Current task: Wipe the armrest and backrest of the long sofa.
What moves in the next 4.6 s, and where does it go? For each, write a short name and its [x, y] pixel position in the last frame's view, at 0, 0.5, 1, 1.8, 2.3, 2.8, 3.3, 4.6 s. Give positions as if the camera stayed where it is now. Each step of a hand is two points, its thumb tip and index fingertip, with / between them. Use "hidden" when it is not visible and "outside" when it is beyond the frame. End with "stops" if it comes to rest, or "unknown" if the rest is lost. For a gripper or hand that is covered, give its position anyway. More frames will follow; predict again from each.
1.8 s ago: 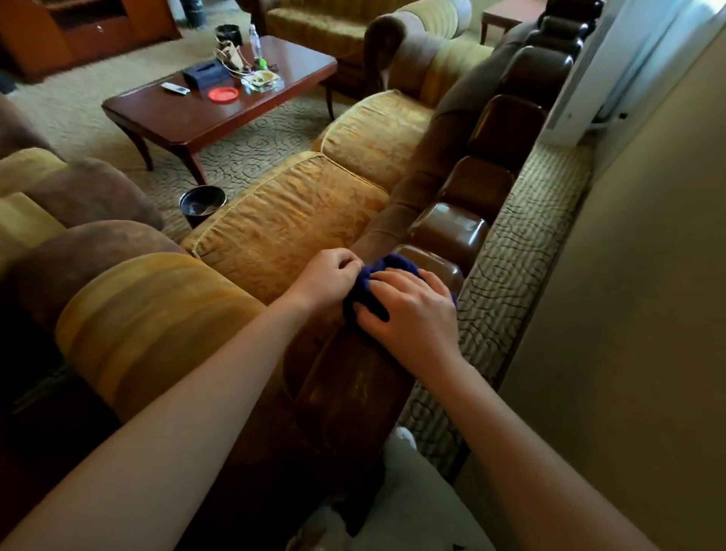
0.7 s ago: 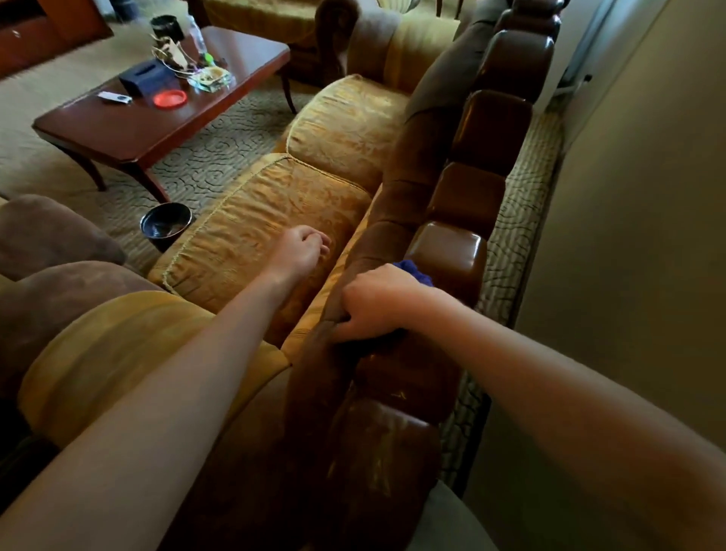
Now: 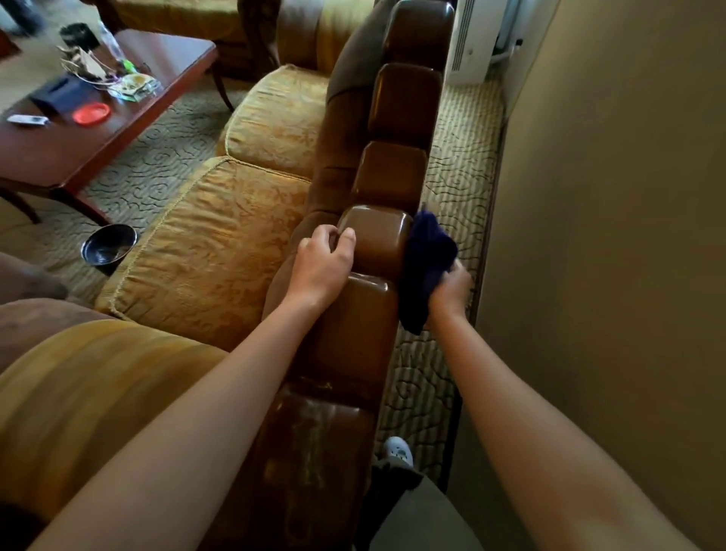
blue cleaning cloth: [425, 268] [397, 404] [276, 402] [294, 416] [318, 371] [295, 398] [270, 528] [327, 431]
left hand: [347, 226]/[338, 226] [302, 289]/[323, 295] [249, 337]/[292, 349] [268, 389]/[273, 368] [274, 348]/[281, 333] [288, 367]/[298, 362] [260, 526]/[270, 498] [372, 397]/[370, 337]
right hand: [439, 257]/[422, 257] [402, 403]/[390, 383] [269, 402]/[273, 357] [304, 408]/[305, 373] [328, 355]/[320, 332] [321, 383]/[311, 364] [312, 458]/[310, 427] [345, 521]/[357, 460]

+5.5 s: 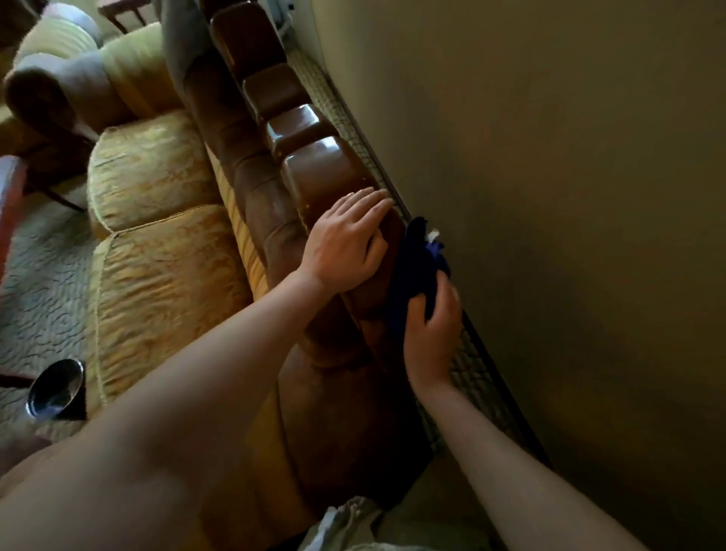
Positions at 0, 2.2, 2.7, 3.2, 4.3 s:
blue cleaning cloth: [413, 273] hidden [446, 298] [431, 348] [422, 302]
left hand: [381, 230]/[387, 199] [432, 298]/[426, 294] [430, 293]/[439, 286] [422, 299]/[435, 301] [321, 311]/[344, 306]

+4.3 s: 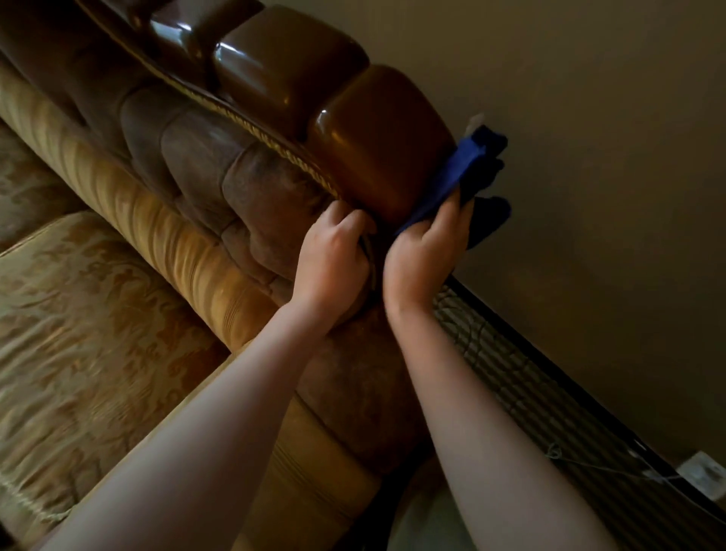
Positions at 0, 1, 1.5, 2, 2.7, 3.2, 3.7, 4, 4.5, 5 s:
blue cleaning cloth: [467, 184] hidden hidden [417, 263] [348, 139] [337, 94] [262, 40] [276, 48] [421, 167] [447, 244]

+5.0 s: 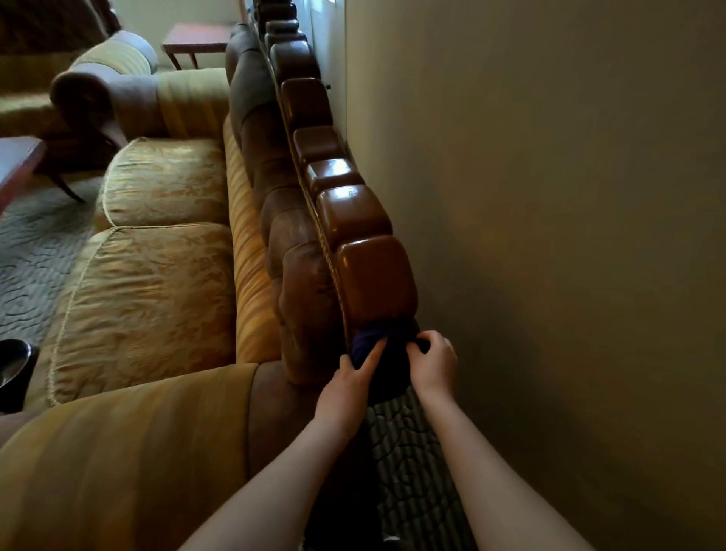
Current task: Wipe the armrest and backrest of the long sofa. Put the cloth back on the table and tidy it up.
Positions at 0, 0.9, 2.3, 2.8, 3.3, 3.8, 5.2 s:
blue cleaning cloth: [386, 354] [75, 370] outside outside hidden hidden hidden
left hand: [368, 381]/[383, 331] [94, 360]/[72, 328] outside outside unknown
right hand: [413, 339]/[417, 333] [39, 326]/[47, 320] outside outside unknown

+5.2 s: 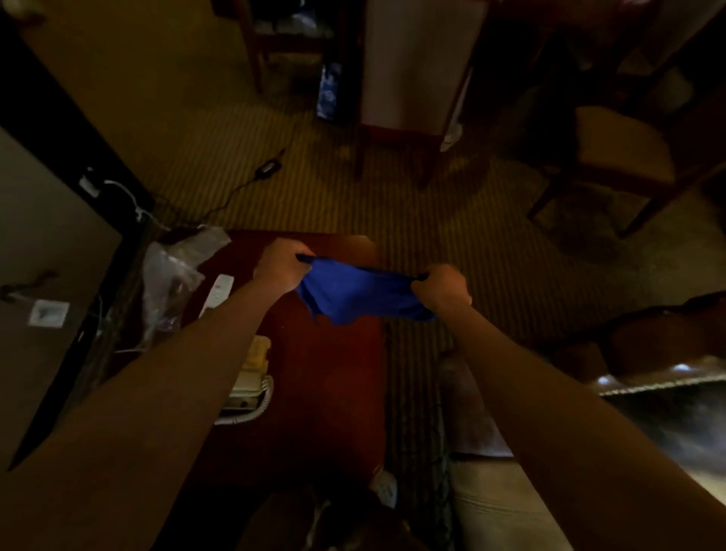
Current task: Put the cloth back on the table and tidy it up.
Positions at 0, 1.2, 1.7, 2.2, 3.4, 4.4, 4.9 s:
blue cleaning cloth: [361, 291] [336, 259] [337, 289] [335, 290] [309, 297] [307, 299] [313, 279]
left hand: [303, 263]/[311, 259] [291, 286]/[290, 280] [292, 310]/[295, 309] [294, 300]/[267, 299] [301, 309]/[288, 314] [297, 310]/[279, 315] [283, 278]/[275, 276]
right hand: [415, 282]/[420, 285] [374, 252]/[383, 254] [391, 287]/[392, 288] [375, 266]/[385, 262] [334, 297]/[325, 294] [329, 280]/[330, 288] [333, 276]/[331, 275]

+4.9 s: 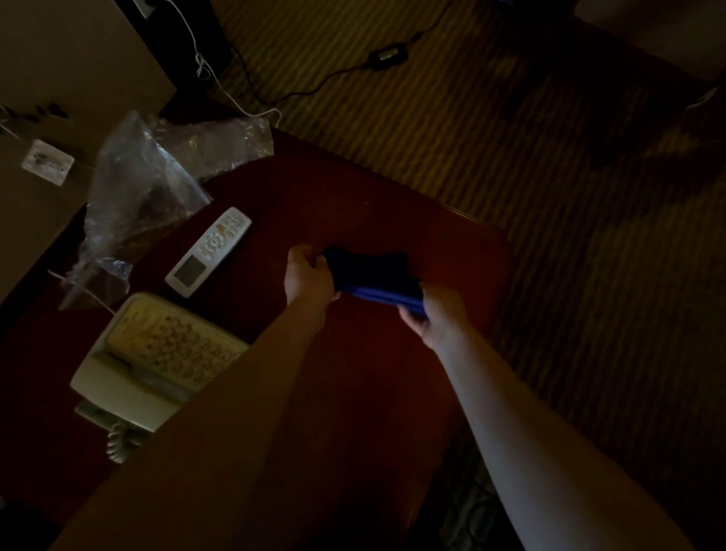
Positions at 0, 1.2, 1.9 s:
blue cleaning cloth: [372, 279] [425, 276] [447, 277]
left hand: [319, 257]/[310, 245] [440, 304]/[435, 262] [450, 325]/[439, 272]
right hand: [411, 288]/[408, 284] [469, 258]/[487, 258] [518, 249]/[511, 253]

